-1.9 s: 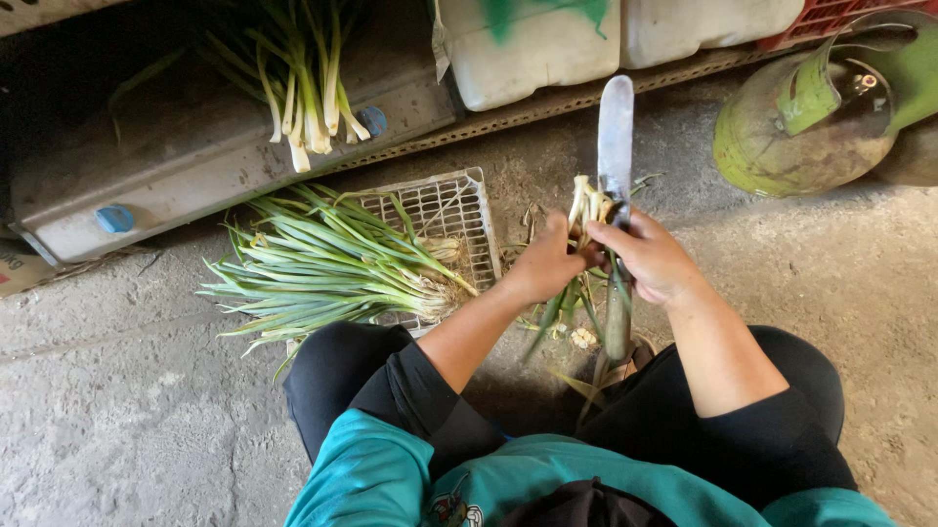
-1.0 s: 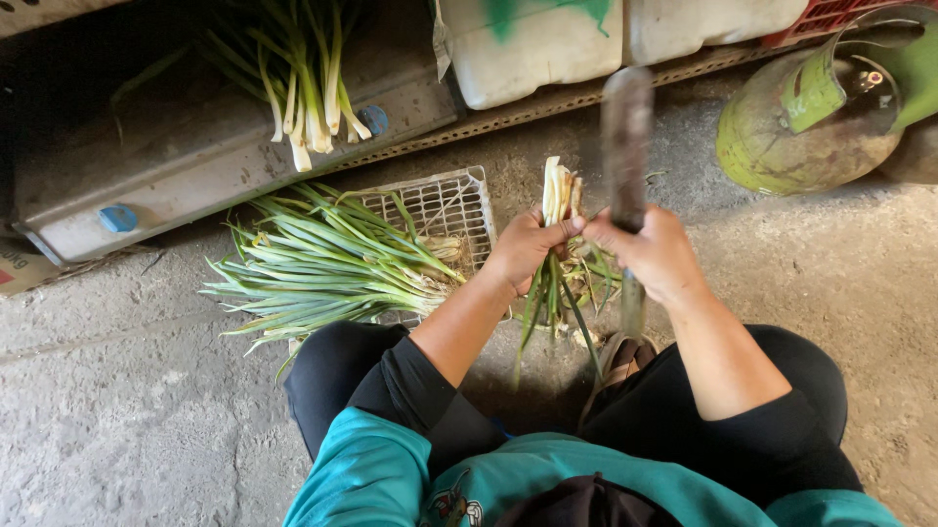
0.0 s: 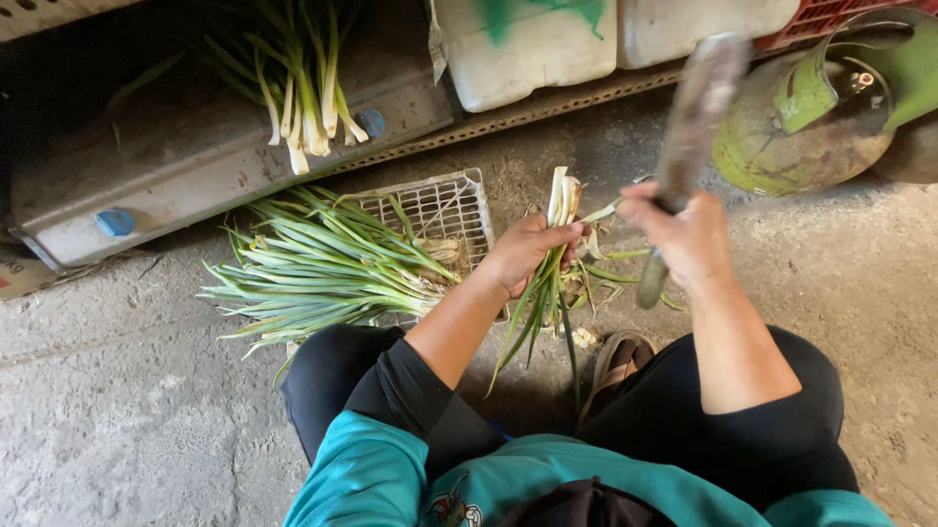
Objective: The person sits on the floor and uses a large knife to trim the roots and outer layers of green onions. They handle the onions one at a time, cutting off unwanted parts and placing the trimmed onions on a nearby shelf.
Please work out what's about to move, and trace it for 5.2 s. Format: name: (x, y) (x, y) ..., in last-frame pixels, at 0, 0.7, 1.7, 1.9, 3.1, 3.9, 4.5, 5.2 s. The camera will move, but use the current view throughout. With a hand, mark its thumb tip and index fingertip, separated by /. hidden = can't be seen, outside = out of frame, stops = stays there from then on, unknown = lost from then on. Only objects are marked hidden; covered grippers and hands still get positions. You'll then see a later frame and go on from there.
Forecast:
large knife with wooden handle: (682, 161) (675, 173) (653, 185) (690, 170) (626, 211) (697, 165) (667, 173) (599, 205)
left hand: (578, 226)/(576, 234) (581, 236)/(583, 238) (580, 234)/(591, 226) (582, 240)/(588, 229) (588, 254)/(593, 242) (564, 233)/(593, 215) (552, 209)/(574, 184) (528, 198)/(526, 189)
right hand: (627, 200)/(632, 197) (627, 204)/(634, 193) (624, 201)/(623, 209) (628, 197)/(636, 201) (607, 221)/(613, 217) (650, 192)/(650, 194) (639, 192)/(620, 182) (576, 249)/(579, 245)

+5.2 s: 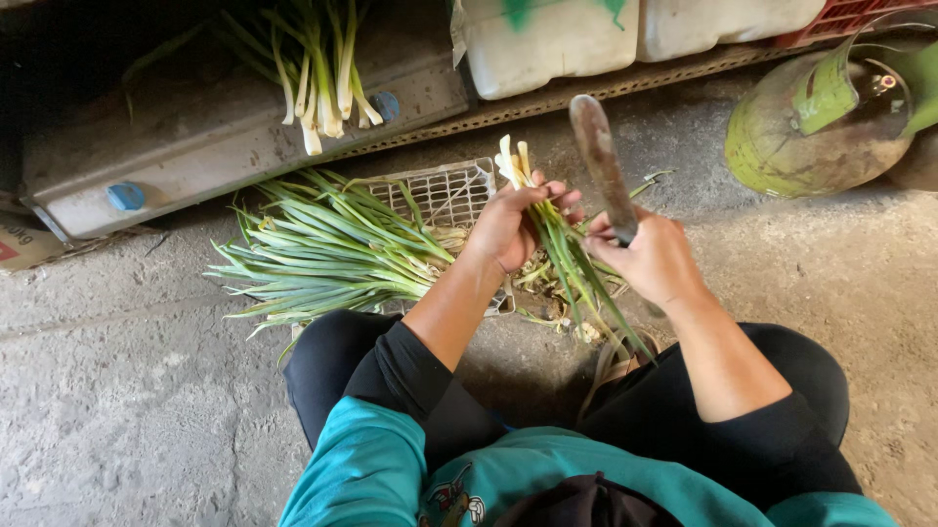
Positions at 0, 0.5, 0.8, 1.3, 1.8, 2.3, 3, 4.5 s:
large knife with wooden handle: (613, 198) (603, 219) (597, 210) (602, 212) (594, 220) (601, 211) (597, 207) (606, 192)
left hand: (540, 189)/(539, 180) (561, 201)/(550, 185) (570, 203)/(563, 187) (579, 226)/(572, 216) (563, 207)/(556, 195) (561, 210)/(559, 196) (585, 244)/(571, 220) (577, 245)/(582, 237)
right hand: (587, 243)/(590, 238) (598, 239)/(606, 229) (594, 245)/(601, 228) (598, 243)/(601, 233) (592, 259)/(599, 235) (592, 249)/(599, 242) (599, 245)/(600, 237) (587, 228)/(596, 210)

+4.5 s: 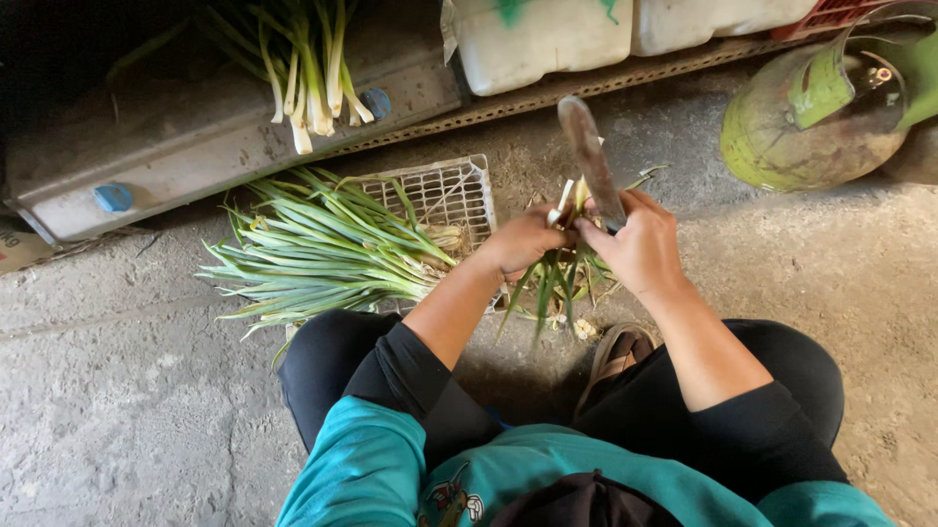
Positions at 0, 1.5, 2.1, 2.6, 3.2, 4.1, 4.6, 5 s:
large knife with wooden handle: (601, 187) (769, 102) (840, 105) (726, 150) (702, 159) (633, 155) (623, 161) (629, 163)
small bunch of green onions: (561, 246) (539, 258) (527, 259) (512, 262) (507, 317) (550, 279) (541, 269) (539, 260)
left hand: (572, 241)/(577, 233) (561, 225)/(578, 216) (550, 207)/(572, 202) (533, 201)/(547, 193) (558, 227)/(576, 217) (585, 238)/(598, 236) (574, 225)/(577, 243) (578, 206)/(593, 224)
right hand: (582, 224)/(590, 205) (745, 148)/(748, 157) (791, 164)/(793, 159) (678, 189)/(682, 194) (653, 189)/(662, 201) (594, 202)/(598, 207) (594, 209)/(602, 218) (599, 200)/(600, 199)

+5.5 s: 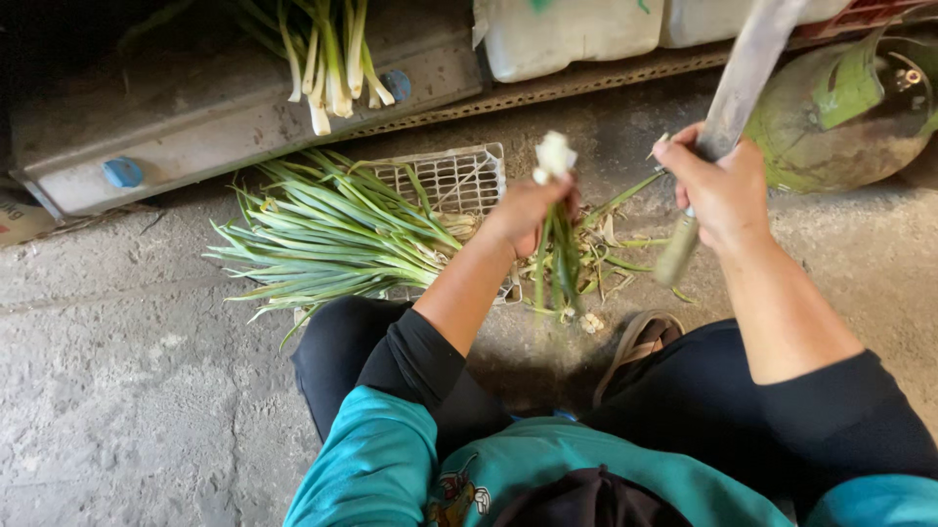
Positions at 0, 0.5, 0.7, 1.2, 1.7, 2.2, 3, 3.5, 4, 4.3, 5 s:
large knife with wooden handle: (723, 124) (595, 207) (581, 203) (646, 147) (672, 168) (663, 165) (647, 178) (585, 188) (596, 181) (720, 79) (685, 138)
small bunch of green onions: (557, 220) (488, 170) (497, 168) (515, 204) outside (218, 21) outside stops
single green onion: (438, 233) (438, 233) (438, 233) (438, 233) (438, 233) (438, 233) (445, 211) (570, 202) (576, 205) (565, 217) (584, 233)
left hand: (566, 177)/(575, 183) (455, 140)/(457, 145) (463, 141)/(465, 143) (535, 174)/(532, 171) outside (247, 25)/(250, 26) (467, 217)/(474, 205) (569, 217)/(564, 208) (576, 221)/(572, 218) (569, 218)/(574, 189) (585, 230)/(599, 227)
right hand: (660, 147)/(672, 146) (608, 195)/(585, 237) (595, 197)/(573, 228) (657, 129)/(629, 155) (681, 142)/(659, 161) (672, 145)/(646, 159) (670, 168)/(619, 192) (608, 210)/(609, 168) (624, 197)/(610, 162) (737, 125)/(737, 85) (636, 187)/(624, 183)

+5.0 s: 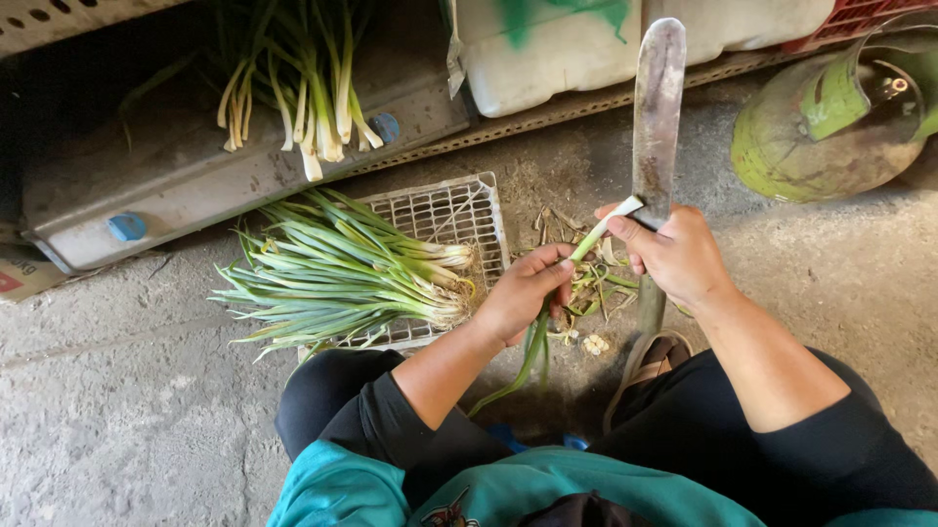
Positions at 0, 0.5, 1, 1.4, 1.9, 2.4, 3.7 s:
large knife with wooden handle: (654, 176) (656, 173) (665, 171) (661, 168) (655, 179) (681, 161) (612, 175)
single green onion: (564, 271) (561, 276) (558, 277) (558, 275) (559, 267) (560, 270) (545, 281)
left hand: (569, 265)/(584, 260) (567, 259)/(593, 263) (570, 258)/(592, 262) (575, 259)/(595, 264) (568, 256)/(577, 254) (567, 267)/(579, 232) (545, 272)/(587, 216)
right hand: (612, 223)/(602, 219) (612, 218)/(595, 213) (612, 213)/(604, 223) (629, 201)/(626, 213) (611, 226)/(615, 208) (642, 194)/(637, 182) (639, 203)/(628, 165)

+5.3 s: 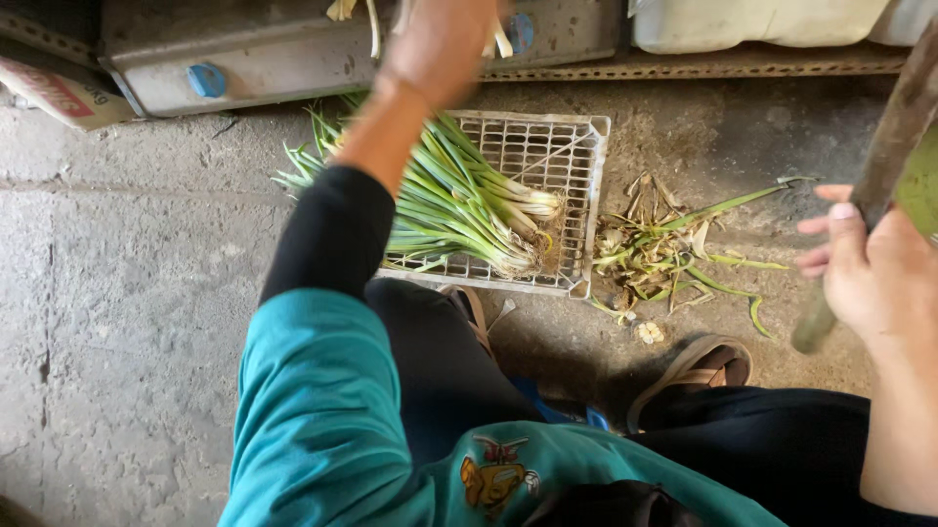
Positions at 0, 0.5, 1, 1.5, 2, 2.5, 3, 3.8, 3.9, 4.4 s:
large knife with wooden handle: (875, 187) (809, 191) (813, 177) (772, 216) (713, 240) (706, 250) (702, 233) (777, 190) (788, 180) (779, 199)
thick bunch of green onions with roots: hidden (489, 215) (509, 103) (628, 201) (607, 230) (603, 243) (613, 266) (656, 276) (659, 276) (652, 270)
left hand: (493, 30)/(508, 20) (555, 208)/(558, 183) (588, 108)/(558, 45) (664, 174)/(642, 109) (680, 244)/(679, 200) (673, 257)/(681, 206) (679, 278)/(675, 229) (725, 297)/(740, 245) (722, 294)/(731, 245) (725, 288)/(712, 214)
right hand: (839, 198)/(821, 187) (801, 220)/(789, 205) (805, 214)/(793, 190) (805, 269)/(758, 193) (737, 266)/(746, 198) (724, 280)/(740, 203) (726, 260)/(740, 215) (808, 189)/(749, 223) (826, 179)/(765, 206) (686, 247)/(718, 215)

